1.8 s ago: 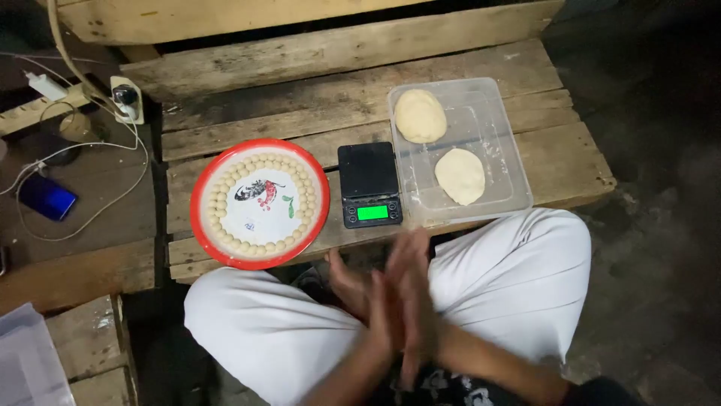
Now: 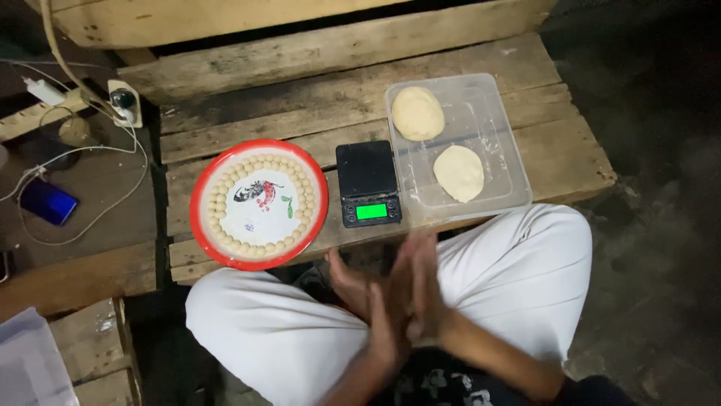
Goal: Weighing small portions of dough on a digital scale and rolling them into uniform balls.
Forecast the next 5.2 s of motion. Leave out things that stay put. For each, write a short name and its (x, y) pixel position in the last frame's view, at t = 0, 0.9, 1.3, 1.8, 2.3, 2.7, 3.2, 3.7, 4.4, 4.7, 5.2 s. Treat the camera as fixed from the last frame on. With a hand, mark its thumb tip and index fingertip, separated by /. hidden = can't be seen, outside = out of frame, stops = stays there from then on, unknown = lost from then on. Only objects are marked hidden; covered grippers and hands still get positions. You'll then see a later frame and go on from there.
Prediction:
small dough ball: hidden hidden (383, 291) (275, 230) hidden hidden hidden hidden hidden hidden hidden
left hand: (386, 283)/(408, 246) (404, 289)/(415, 265) (377, 277)/(385, 275) (289, 230)/(287, 229) (283, 230)/(287, 223) (291, 222)/(282, 206) (321, 222)/(303, 198) (435, 251)/(436, 241) (440, 241)/(435, 244) (436, 243)/(432, 246) (432, 251)/(433, 241)
right hand: (414, 336)/(409, 253) (395, 303)/(401, 265) (402, 274)/(404, 220) (476, 217)/(480, 199) (451, 221)/(452, 206) (450, 219)/(453, 205) (439, 224)/(446, 216) (443, 217)/(451, 205) (451, 217)/(454, 203) (457, 206)/(455, 194) (459, 204)/(458, 196)

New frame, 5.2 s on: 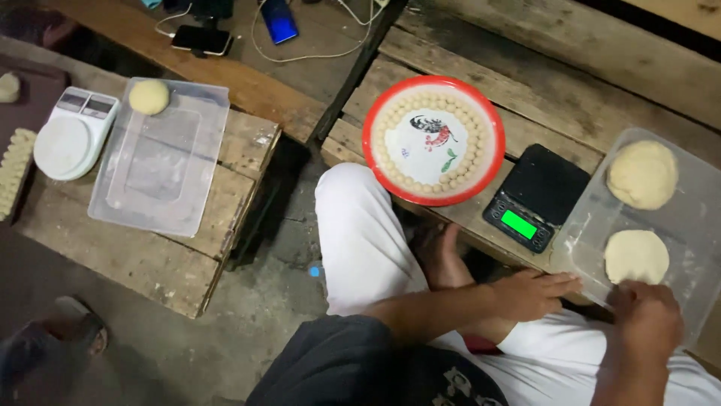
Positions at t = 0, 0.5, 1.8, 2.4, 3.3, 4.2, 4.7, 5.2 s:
small dough portion: hidden hidden hidden hidden (584, 208) (567, 207) stops
left hand: (551, 311)/(558, 304) (556, 313)/(569, 305) (578, 319)/(581, 316) (578, 319)/(577, 316) (569, 319)/(568, 319) (520, 254)/(527, 251) (452, 152)/(455, 158) (492, 191)/(496, 192)
right hand: (620, 297)/(627, 289) (635, 305)/(640, 294) (649, 307)/(652, 301) (639, 306)/(640, 307) (593, 206)/(599, 192) (644, 318)/(660, 304) (635, 298)/(639, 285) (622, 293)/(628, 285)

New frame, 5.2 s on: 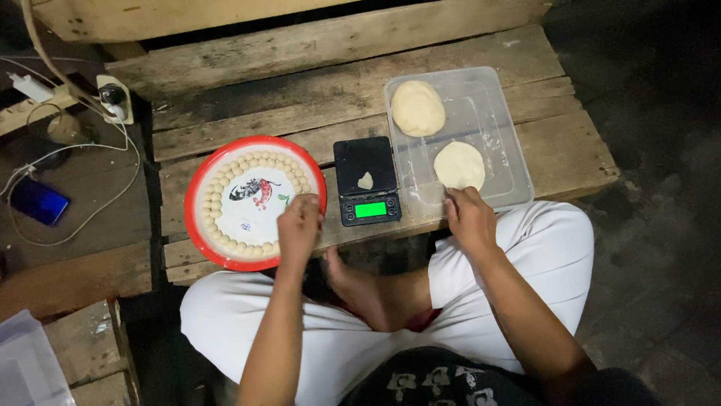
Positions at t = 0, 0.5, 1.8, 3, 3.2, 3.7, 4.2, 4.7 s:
black digital scale: (366, 180) (366, 180) (367, 176) (389, 151) (392, 152) (369, 186) stops
small dough portion: (365, 180) (365, 180) (365, 180) (387, 151) (391, 151) (366, 185) stops
left hand: (312, 204)/(317, 202) (338, 212)/(333, 206) (338, 197)/(330, 192) (385, 203)/(375, 207) (381, 199)/(374, 204) (336, 216)/(345, 212) (337, 217)/(342, 210) (368, 238)/(340, 213)
right hand: (449, 202)/(448, 193) (447, 204)/(441, 197) (402, 195)/(396, 196) (419, 169)/(419, 170) (423, 169)/(422, 170) (397, 197)/(399, 202) (435, 182)/(424, 189) (458, 177)/(457, 184)

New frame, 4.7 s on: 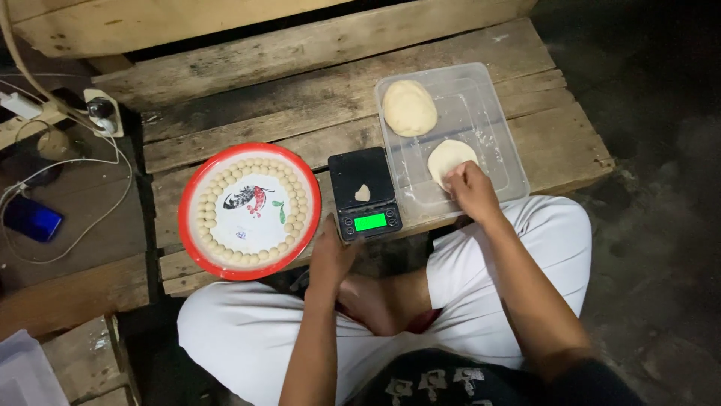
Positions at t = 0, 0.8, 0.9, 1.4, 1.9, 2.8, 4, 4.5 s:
left hand: (361, 240)/(332, 216) (354, 244)/(332, 216) (358, 248)/(336, 220) (373, 260)/(363, 248) (384, 263)/(382, 252) (346, 242)/(337, 239) (341, 230)/(330, 224) (336, 227)/(329, 220)
right hand: (451, 176)/(450, 182) (451, 193)/(455, 187) (449, 194)/(454, 188) (448, 185)/(446, 185) (384, 184)/(378, 175) (419, 229)/(424, 209) (394, 212)/(397, 200) (360, 194)/(365, 189)

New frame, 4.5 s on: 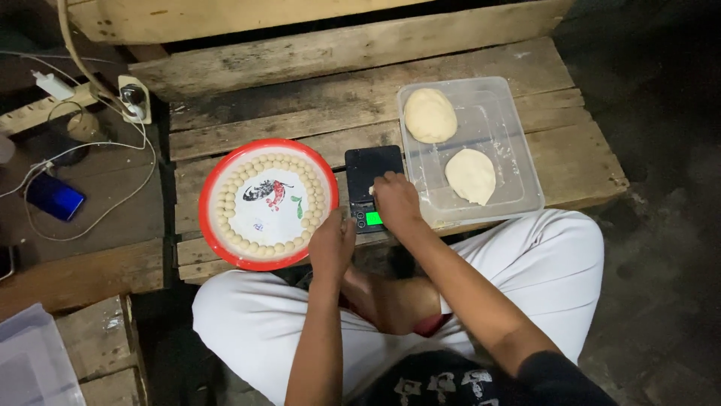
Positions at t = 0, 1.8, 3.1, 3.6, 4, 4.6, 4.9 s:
small dough portion: (372, 191) hidden hidden hidden hidden (297, 250) (294, 241)
left hand: (352, 223)/(345, 216) (417, 272)/(383, 263) (412, 285)/(431, 260) (397, 277)/(406, 244) (411, 279)/(411, 260) (308, 244)/(301, 239) (261, 215)/(270, 219)
right hand: (376, 195)/(381, 190) (429, 290)/(398, 290) (429, 346)/(431, 262) (409, 364)/(400, 291) (385, 352)/(381, 304) (468, 259)/(490, 223) (425, 255)/(435, 225)

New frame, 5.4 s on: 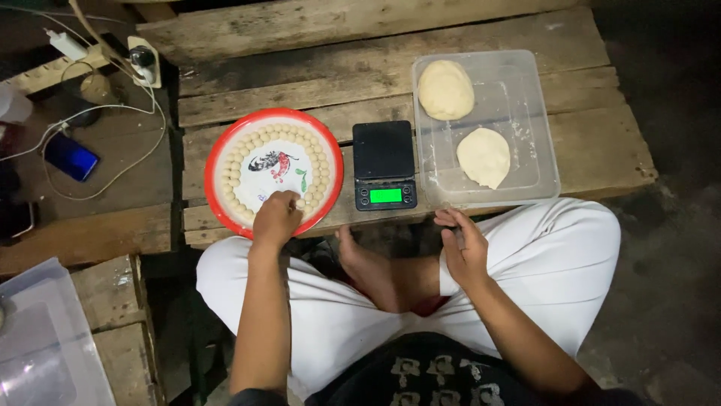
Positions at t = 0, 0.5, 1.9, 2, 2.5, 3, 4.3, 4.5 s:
small dough portion: hidden hidden hidden hidden (473, 196) (416, 168) (391, 167) (391, 167)
left hand: (298, 214)/(298, 202) (328, 210)/(331, 198) (451, 234)/(447, 234) (452, 236)/(447, 234) (451, 234)/(447, 234) (446, 268)/(455, 264) (360, 212)/(364, 200) (367, 217)/(370, 205)
right hand: (445, 229)/(450, 209) (477, 215)/(471, 205) (476, 189)/(476, 186) (477, 193)/(479, 186) (476, 195)/(475, 192) (434, 163)/(433, 143) (474, 189)/(478, 182) (475, 191)/(481, 185)

